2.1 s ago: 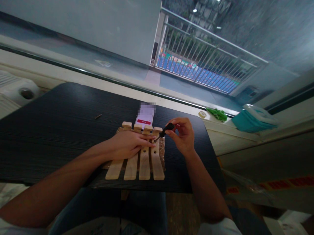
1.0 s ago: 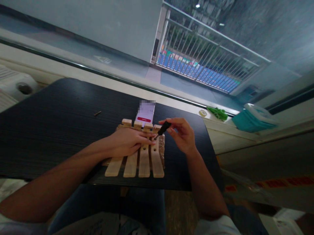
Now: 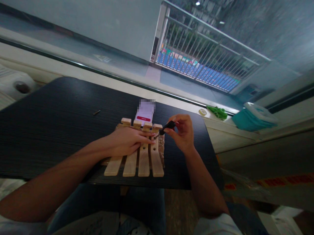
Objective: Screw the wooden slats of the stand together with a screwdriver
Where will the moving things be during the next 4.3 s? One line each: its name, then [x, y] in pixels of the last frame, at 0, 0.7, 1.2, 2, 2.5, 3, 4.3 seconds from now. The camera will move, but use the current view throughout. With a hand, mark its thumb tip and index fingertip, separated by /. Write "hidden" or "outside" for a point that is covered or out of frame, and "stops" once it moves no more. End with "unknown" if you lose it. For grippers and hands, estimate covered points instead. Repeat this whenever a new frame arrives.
right hand: [163, 129]/[172, 121] [168, 128]/[167, 120] [165, 128]/[171, 121] [164, 128]/[169, 123] [169, 127]/[166, 120] stops

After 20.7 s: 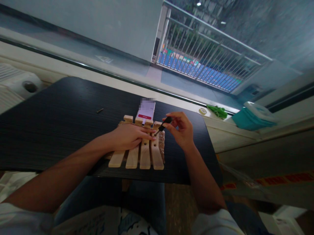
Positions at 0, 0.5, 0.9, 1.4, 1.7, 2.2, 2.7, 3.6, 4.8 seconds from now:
black-handled screwdriver: [164, 125] [164, 125] [164, 125] [165, 124] [165, 124] [165, 124] [177, 118] [180, 119] [180, 119]
left hand: [142, 137]/[155, 140] [141, 137]/[156, 140] [141, 137]/[155, 140] [141, 137]/[155, 140] [139, 137]/[156, 139] [143, 138]/[155, 140] [134, 137]/[139, 144] [94, 109]/[92, 109] [96, 113]/[91, 113]
right hand: [162, 124]/[164, 116] [166, 125]/[164, 116] [165, 125]/[165, 116] [163, 123]/[167, 116] [163, 121]/[169, 116] [162, 123]/[164, 115] [181, 113]/[181, 109] [188, 111]/[186, 109] [189, 111]/[187, 109]

